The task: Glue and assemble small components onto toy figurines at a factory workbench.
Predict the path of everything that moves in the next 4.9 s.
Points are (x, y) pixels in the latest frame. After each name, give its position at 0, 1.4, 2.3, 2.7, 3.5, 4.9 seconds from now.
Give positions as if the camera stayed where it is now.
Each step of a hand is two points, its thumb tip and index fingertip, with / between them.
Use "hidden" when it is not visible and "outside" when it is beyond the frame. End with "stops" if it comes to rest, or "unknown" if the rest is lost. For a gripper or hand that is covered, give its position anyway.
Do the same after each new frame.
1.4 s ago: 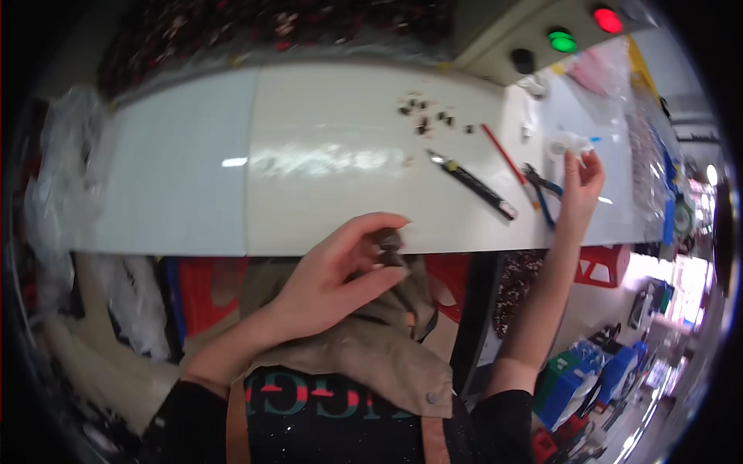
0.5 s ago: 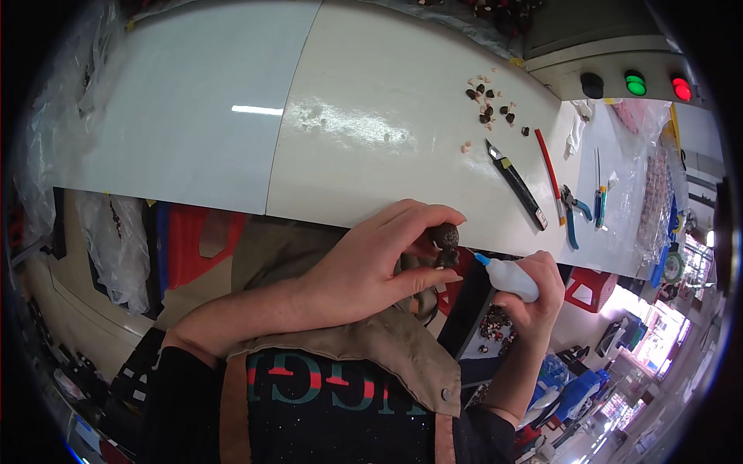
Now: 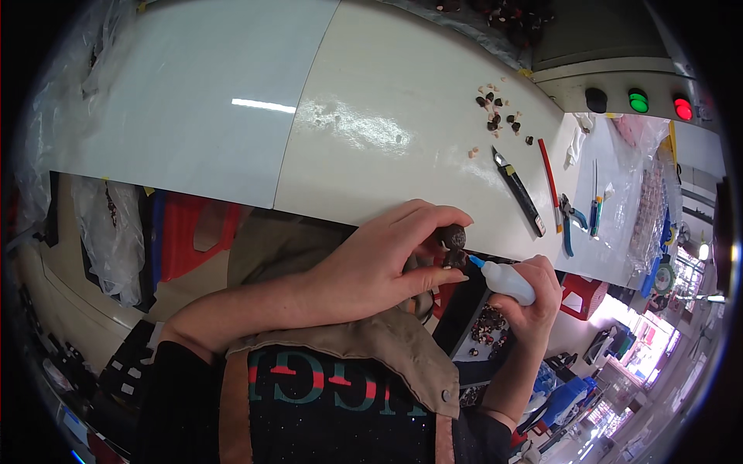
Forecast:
white glue bottle with blue nozzle: (509, 282) (519, 278) (595, 182) stops
brown monkey figurine with red bow: (454, 247) (446, 234) (475, 225) (474, 208) stops
left hand: (445, 276)/(465, 221) (457, 270)/(460, 217) (483, 227)/(478, 204) (480, 191)/(483, 201) (477, 180)/(489, 210) unknown
right hand: (481, 306)/(512, 268) (506, 293)/(521, 268) (462, 243)/(535, 206) (452, 215)/(494, 193) (452, 217)/(490, 196) (459, 213)/(496, 197)

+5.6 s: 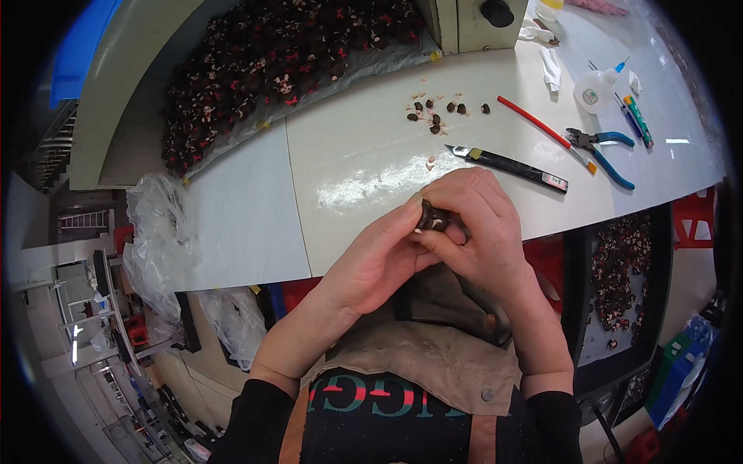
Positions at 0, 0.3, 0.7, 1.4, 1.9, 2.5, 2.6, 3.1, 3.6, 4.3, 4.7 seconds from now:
brown monkey figurine with red bow: (432, 217) (428, 213) (432, 216) (425, 218) (417, 215) (409, 218) (409, 217) (413, 216) (422, 208) (422, 211) (415, 218)
left hand: (406, 196)/(452, 214) (392, 187)/(453, 211) (403, 202)/(454, 214) (427, 245)/(427, 183) (423, 243)/(415, 181) (429, 240)/(414, 184) (428, 240)/(414, 183) (432, 239)/(417, 175) (431, 236)/(409, 178) (434, 235)/(412, 180) (410, 238)/(416, 180)
right hand: (422, 230)/(432, 202) (422, 228)/(433, 200) (422, 228)/(432, 201) (429, 231)/(429, 191) (426, 234)/(425, 200) (423, 235)/(424, 208) (422, 235)/(425, 210) (422, 236)/(431, 208) (419, 233)/(436, 203) (420, 229)/(419, 188) (437, 224)/(423, 189)

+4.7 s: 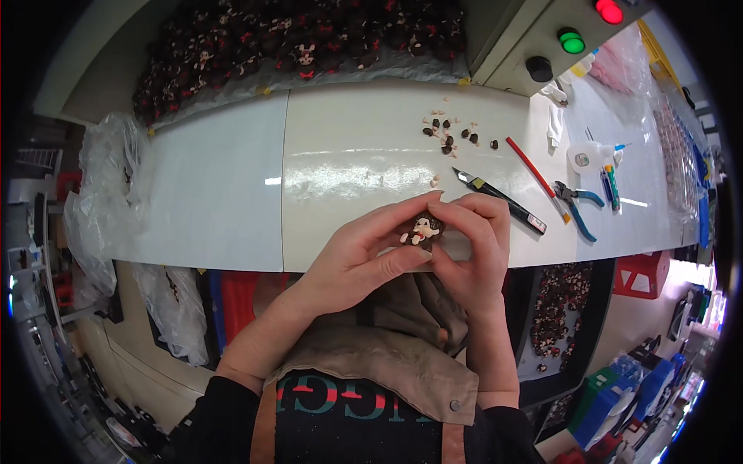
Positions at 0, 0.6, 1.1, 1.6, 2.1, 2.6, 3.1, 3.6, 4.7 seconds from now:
white glue bottle with blue nozzle: (590, 155) (590, 155) (590, 155) (590, 155) (590, 155) (590, 155) (590, 155) (590, 155) (512, 269)
left hand: (422, 252)/(431, 194) (419, 251)/(432, 198) (424, 254)/(430, 198) (422, 259)/(426, 193) (416, 255)/(430, 191) (414, 257)/(426, 193) (427, 260)/(438, 197) (418, 261)/(409, 205) (417, 272)/(416, 212)
right hand: (433, 239)/(441, 205) (440, 236)/(444, 209) (433, 236)/(442, 208) (445, 236)/(448, 212) (440, 230)/(442, 213) (438, 233)/(443, 217) (448, 234)/(450, 219) (616, 180)/(638, 175) (492, 301)/(528, 257)

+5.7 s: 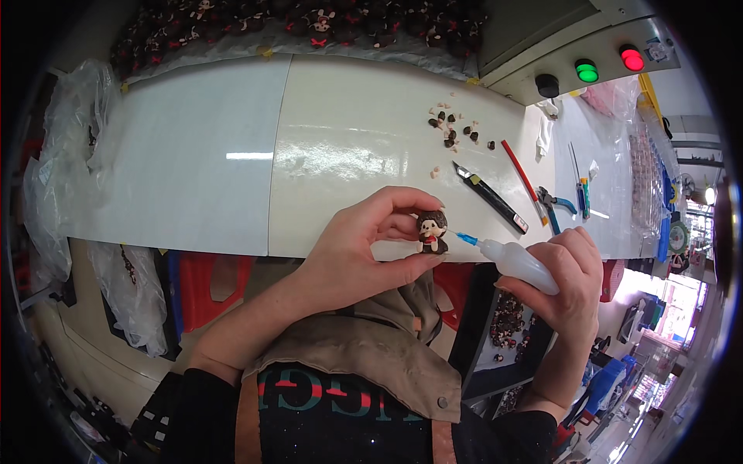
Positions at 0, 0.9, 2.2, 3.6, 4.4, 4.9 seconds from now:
white glue bottle with blue nozzle: (518, 264) (573, 162) stops
brown monkey figurine with red bow: (432, 232) (426, 222) (430, 225) (426, 220) (469, 255) hidden
left hand: (429, 261)/(436, 205) (417, 248)/(426, 194) (447, 243)/(432, 177) (443, 266)/(465, 227) (425, 248)/(450, 199) outside
right hand: (502, 285)/(535, 258) (560, 158)/(570, 150) (434, 236)/(444, 200) (425, 234)/(445, 201) (453, 264)/(471, 237) (515, 321)/(519, 321)

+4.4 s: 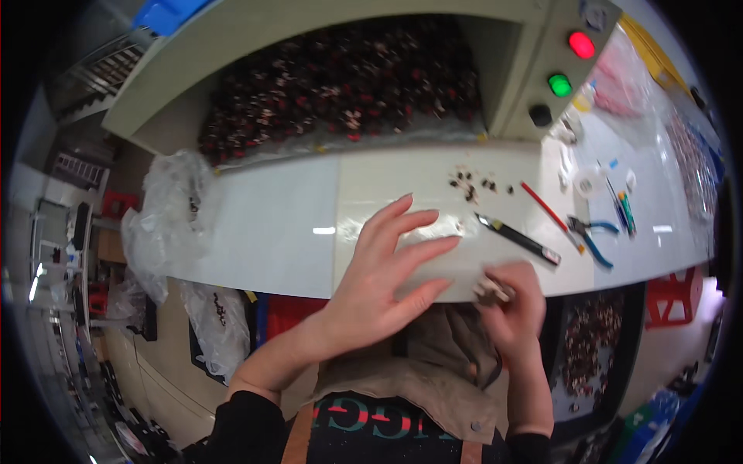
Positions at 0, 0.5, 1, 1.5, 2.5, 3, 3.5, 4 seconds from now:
brown monkey figurine with red bow: hidden hidden (365, 40) (440, 274) (438, 277) (437, 278) (443, 273) (447, 275)
left hand: (434, 283)/(448, 241) (367, 49)/(355, 36) (384, 49)/(375, 35) (431, 269)/(443, 248) (422, 255)/(443, 255) (423, 257)/(445, 257) (429, 270)/(444, 245) (426, 272)/(447, 246)
right hand: (481, 302)/(489, 274) (587, 366)/(591, 365) (532, 340)/(534, 324) (435, 299)/(454, 269) (435, 304)/(449, 277) (434, 301)/(448, 281) (440, 296)/(457, 275) (441, 297)/(458, 278)

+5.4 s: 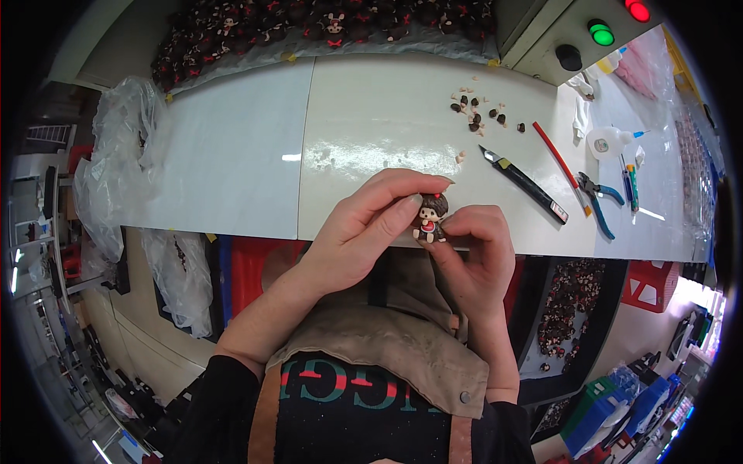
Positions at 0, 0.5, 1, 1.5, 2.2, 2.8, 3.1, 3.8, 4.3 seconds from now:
left hand: (407, 204)/(436, 185) (418, 204)/(429, 181) (418, 204)/(434, 176) (409, 190)/(440, 176) (409, 202)/(437, 179) (408, 203)/(434, 179) (412, 193)/(438, 171) (432, 240)/(441, 178) (434, 244)/(447, 180)
right hand: (428, 242)/(451, 226) (432, 240)/(457, 224) (429, 239)/(453, 223) (427, 240)/(459, 216) (426, 240)/(461, 218) (430, 236)/(461, 213) (429, 237)/(460, 217) (439, 236)/(455, 223) (446, 236)/(457, 222)

